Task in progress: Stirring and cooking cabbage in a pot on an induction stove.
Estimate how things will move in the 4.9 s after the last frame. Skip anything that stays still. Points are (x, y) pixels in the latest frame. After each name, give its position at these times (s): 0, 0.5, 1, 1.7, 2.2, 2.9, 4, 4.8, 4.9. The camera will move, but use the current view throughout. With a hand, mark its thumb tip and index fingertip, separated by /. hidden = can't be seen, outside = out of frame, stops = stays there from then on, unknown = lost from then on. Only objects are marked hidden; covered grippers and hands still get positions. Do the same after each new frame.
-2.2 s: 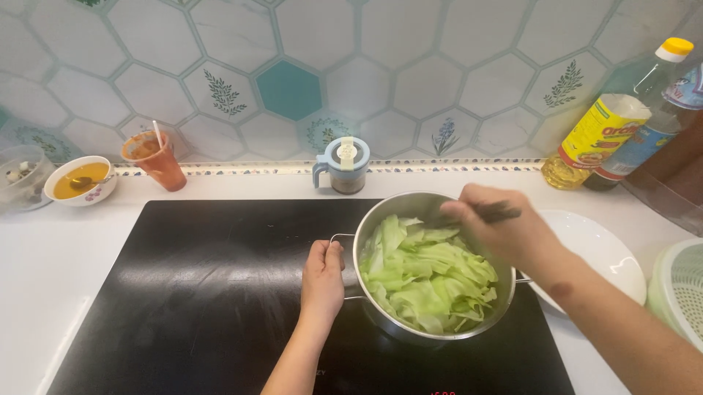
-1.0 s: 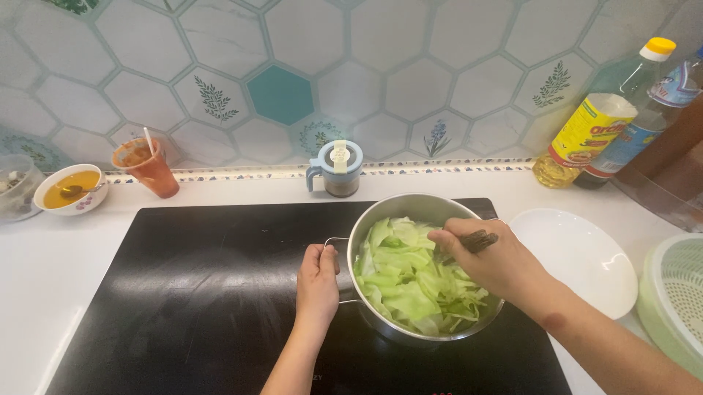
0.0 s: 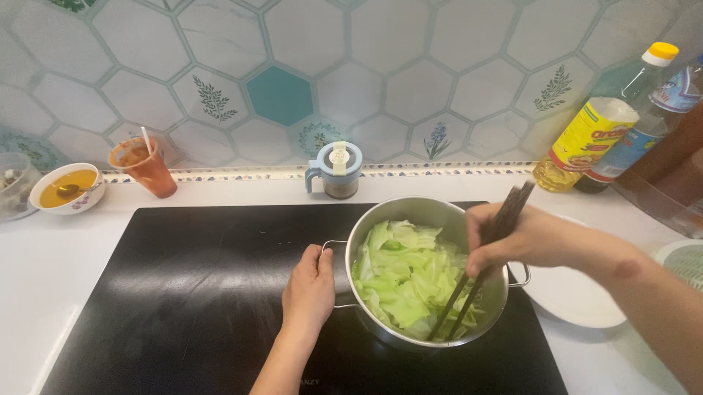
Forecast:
pair of dark wooden chopsticks: (484, 261) (504, 217) (493, 237) (510, 241) (471, 268) (472, 244) (428, 282) (463, 222) (470, 210)
chopped green cabbage: (415, 280) (416, 275) (418, 277) (417, 278) (415, 280) (417, 280) (402, 285) (416, 282) (417, 281)
right hand: (470, 253)/(483, 246) (478, 213)/(498, 214) (474, 235)/(490, 236) (483, 233)/(498, 241) (447, 266)/(463, 272) (447, 243)/(456, 249) (402, 288)/(418, 282) (438, 234)/(440, 236) (439, 216)/(443, 219)

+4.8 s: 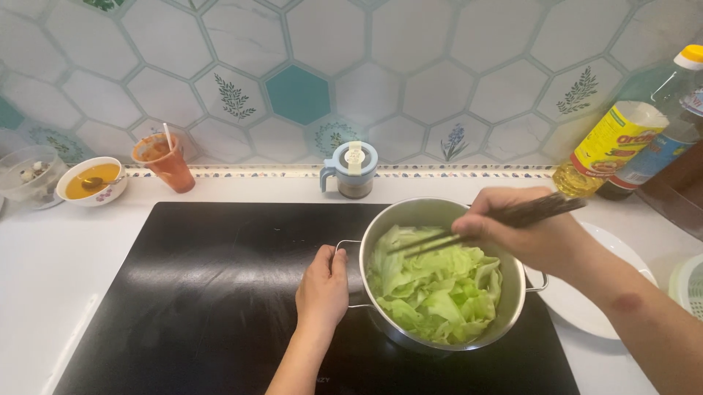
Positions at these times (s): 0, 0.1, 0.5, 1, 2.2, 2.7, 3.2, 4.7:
pair of dark wooden chopsticks: (483, 226) (491, 214) (463, 256) (472, 240) (477, 234) (496, 251) (518, 255) (542, 232)
right hand: (457, 237)/(459, 239) (458, 219)/(463, 222) (431, 256)/(449, 254) (438, 243)/(456, 240) (448, 220)/(460, 233) (468, 233)/(477, 249) (500, 250)/(513, 250) (504, 222)/(527, 237)

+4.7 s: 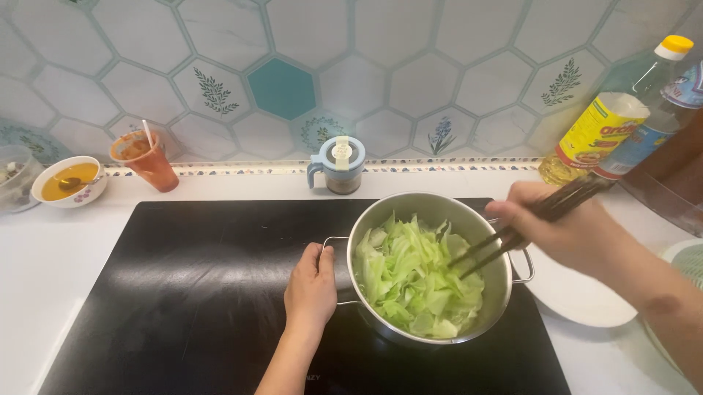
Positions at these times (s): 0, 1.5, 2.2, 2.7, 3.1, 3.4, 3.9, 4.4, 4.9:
pair of dark wooden chopsticks: (527, 224) (454, 260) (475, 254) (472, 253) (447, 230) (480, 219) (470, 220) (477, 212) (486, 217)
right hand: (490, 215)/(512, 229) (426, 253)/(439, 252) (449, 243)/(461, 250) (447, 236)/(468, 245) (429, 232)/(443, 229) (453, 218)/(475, 221) (449, 222)/(457, 223) (459, 215)/(467, 217) (455, 210)/(465, 220)

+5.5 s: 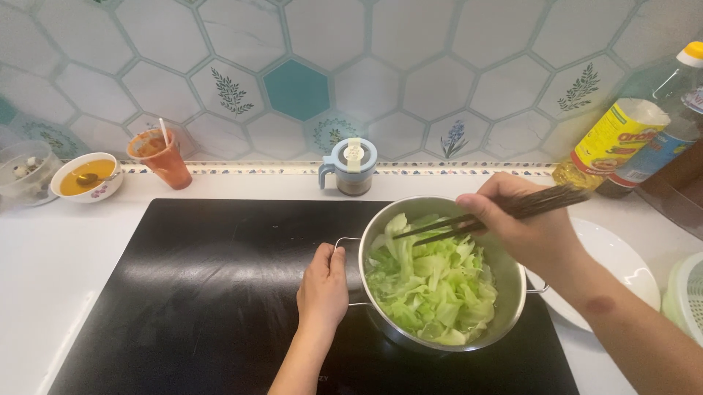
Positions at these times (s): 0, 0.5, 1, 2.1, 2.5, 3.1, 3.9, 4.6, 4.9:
pair of dark wooden chopsticks: (489, 216) (484, 227) (496, 217) (544, 228) (530, 248) (591, 231) (469, 280) (506, 241) (450, 293)
left hand: (340, 248)/(340, 262) (339, 248)/(342, 266) (339, 248)/(341, 263) (319, 264)/(338, 278) outside (352, 340)/(342, 335) (337, 266)/(341, 255) stops
right hand: (462, 205)/(470, 216) (462, 218)/(464, 225) (477, 209)/(483, 217) (518, 207)/(527, 228) (487, 243)/(510, 253) (566, 208)/(553, 222) (455, 271)/(461, 274) (488, 223)/(487, 238) (424, 298)/(442, 291)

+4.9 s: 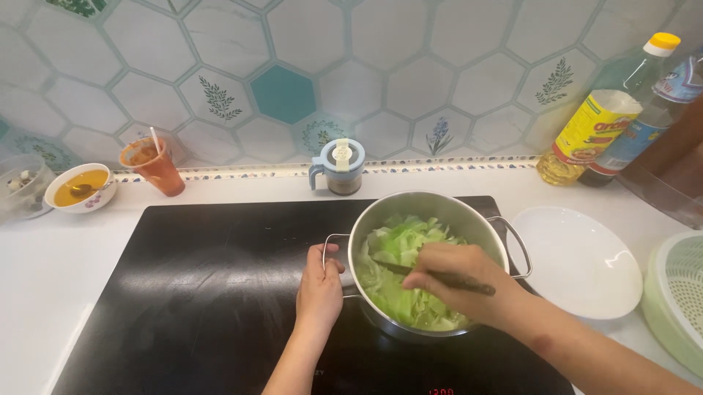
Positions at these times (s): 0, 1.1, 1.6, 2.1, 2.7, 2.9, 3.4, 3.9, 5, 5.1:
pair of dark wooden chopsticks: (433, 278) (466, 228) (491, 210) (512, 206) (498, 216) (476, 221) (492, 240) (557, 221) (490, 237) (502, 225)
chopped green cabbage: (413, 274) (418, 278) (418, 277) (420, 273) (417, 274) (417, 273) (419, 276) (426, 286) (421, 271) (421, 272)
right hand: (409, 284)/(426, 277) (437, 234)/(452, 231) (467, 198)/(488, 211) (485, 179)/(495, 196) (467, 182)/(474, 198) (448, 201)/(451, 219) (457, 210)/(471, 241) (528, 208)/(540, 218) (466, 258)/(472, 251) (482, 233)/(490, 230)

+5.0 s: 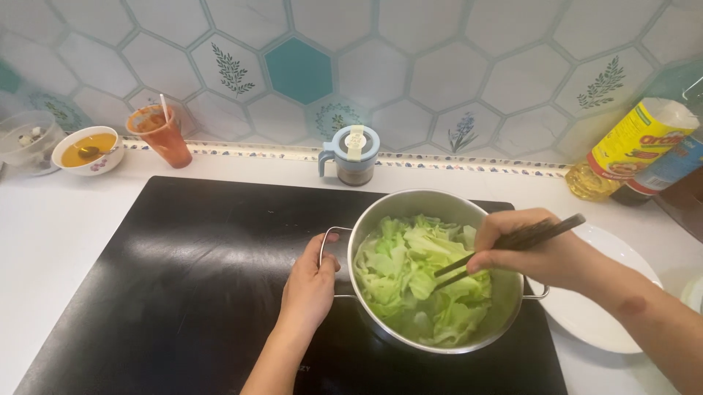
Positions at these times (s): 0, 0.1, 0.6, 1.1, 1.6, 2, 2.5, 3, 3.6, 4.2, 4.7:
pair of dark wooden chopsticks: (505, 251) (521, 239) (528, 291) (507, 263) (531, 240) (564, 214) (535, 233) (494, 259) (473, 251) (461, 248) (456, 237)
right hand: (474, 271)/(482, 264) (497, 245)/(506, 243) (492, 276)/(514, 275) (479, 242)/(505, 254) (497, 213)/(522, 233) (521, 182)/(531, 211) (522, 212)/(529, 222) (466, 262)/(476, 258) (443, 242)/(460, 245) (443, 245)/(450, 249) (436, 232)/(453, 238)

